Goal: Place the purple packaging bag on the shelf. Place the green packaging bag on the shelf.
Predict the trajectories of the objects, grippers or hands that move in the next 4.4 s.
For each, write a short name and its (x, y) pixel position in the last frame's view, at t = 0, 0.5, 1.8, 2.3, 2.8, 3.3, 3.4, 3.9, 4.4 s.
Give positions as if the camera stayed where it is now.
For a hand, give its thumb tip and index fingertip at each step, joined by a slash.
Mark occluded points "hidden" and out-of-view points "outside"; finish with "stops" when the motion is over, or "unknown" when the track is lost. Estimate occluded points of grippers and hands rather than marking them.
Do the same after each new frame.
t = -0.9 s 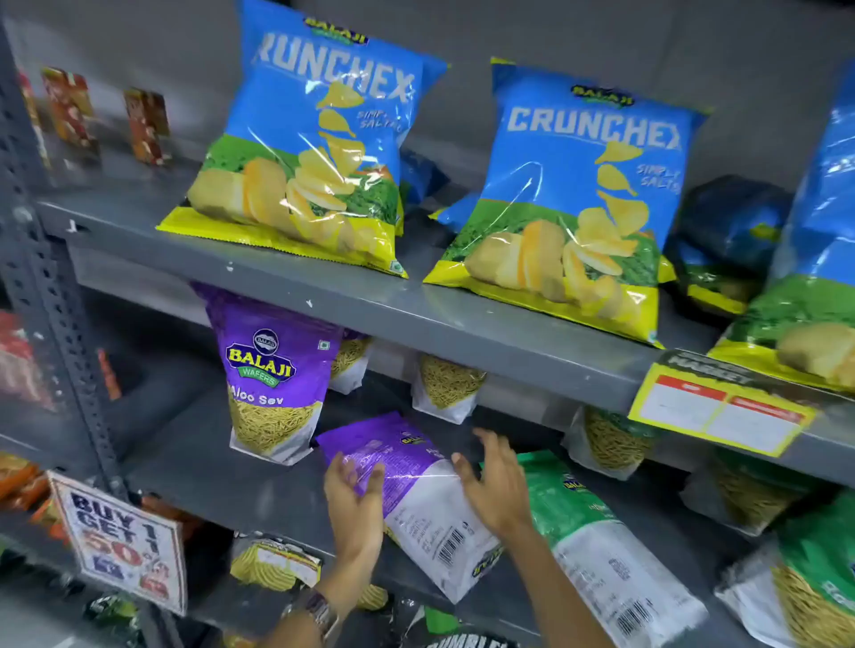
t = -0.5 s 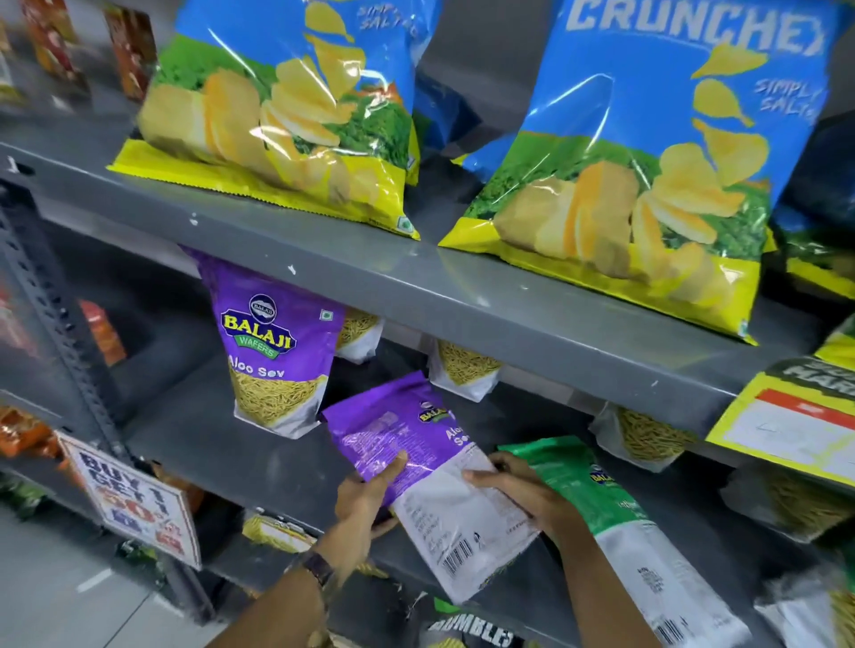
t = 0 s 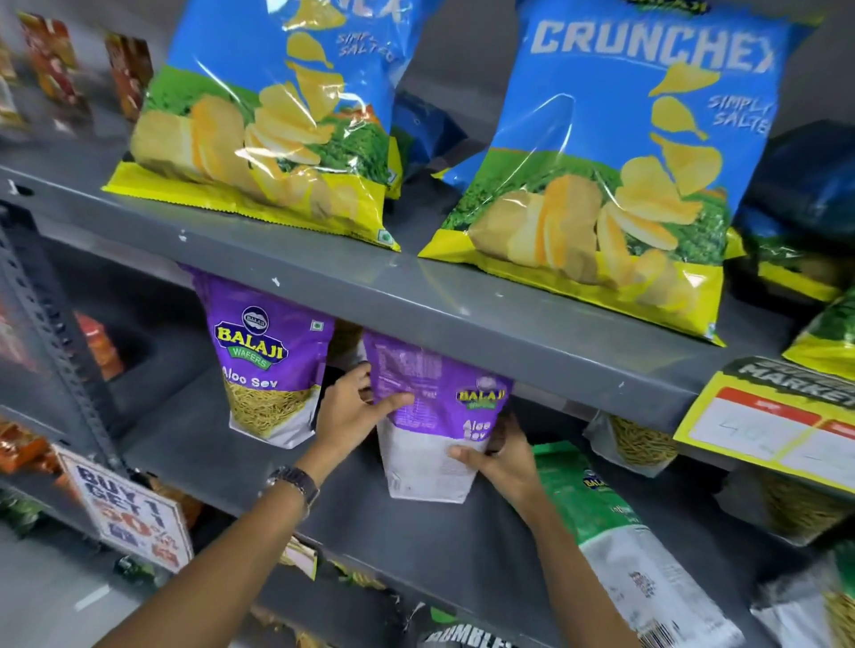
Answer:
green Balaji Ratlami Sev bag: (623, 550) (623, 550) (623, 550) (623, 550) (645, 562) (718, 525) (728, 528) (756, 545) (713, 528)
left hand: (411, 396)/(396, 374) (435, 470)/(403, 433) (396, 443)/(391, 408) (504, 525)/(487, 514) (616, 545)/(570, 515) (642, 518)/(605, 451) (650, 526)/(610, 457) outside/(668, 524) (679, 554)/(641, 489)
right hand: (449, 456)/(478, 420) (468, 415)/(486, 383) (449, 453)/(476, 432) (635, 513)/(654, 500) (672, 576)/(679, 570) (714, 566)/(728, 517) (735, 535)/(749, 491) (764, 577)/(756, 538) (720, 560)/(741, 520)

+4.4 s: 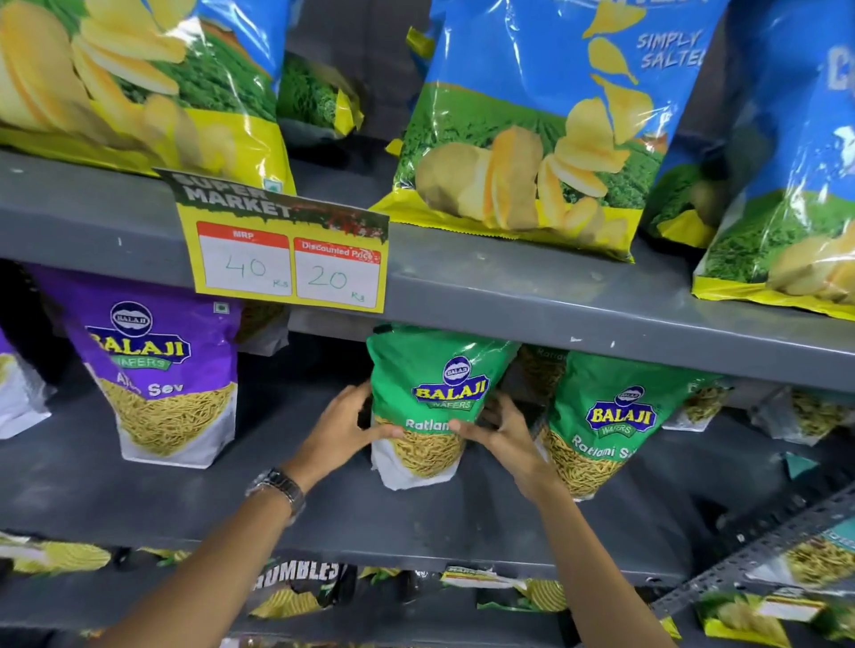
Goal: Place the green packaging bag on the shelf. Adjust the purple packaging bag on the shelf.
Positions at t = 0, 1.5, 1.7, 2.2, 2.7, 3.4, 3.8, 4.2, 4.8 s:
purple Balaji Aloo Sev bag: (158, 366) (158, 366) (158, 366) (158, 366) (158, 366) (158, 366) (158, 366) (123, 386) (67, 395)
green Balaji Ratlami Sev bag: (433, 401) (434, 395) (434, 395) (434, 395) (448, 428) (452, 453) stops
green Balaji Ratlami Sev bag: (615, 420) (627, 463) (630, 464) (636, 477) stops
left hand: (408, 431)/(394, 387) (568, 481)/(559, 465) (567, 483)/(558, 465) (374, 437)/(339, 419) (386, 455)/(380, 458) (354, 474)/(351, 467) (100, 386)/(93, 372) (51, 430)/(70, 419) outside
right hand: (450, 428)/(472, 392) (671, 475)/(657, 468) (679, 484)/(654, 476) (493, 428)/(504, 411) (489, 449)/(479, 455) (504, 504)/(528, 502) (227, 392)/(255, 380) (195, 411)/(185, 417) (167, 455)/(186, 445)

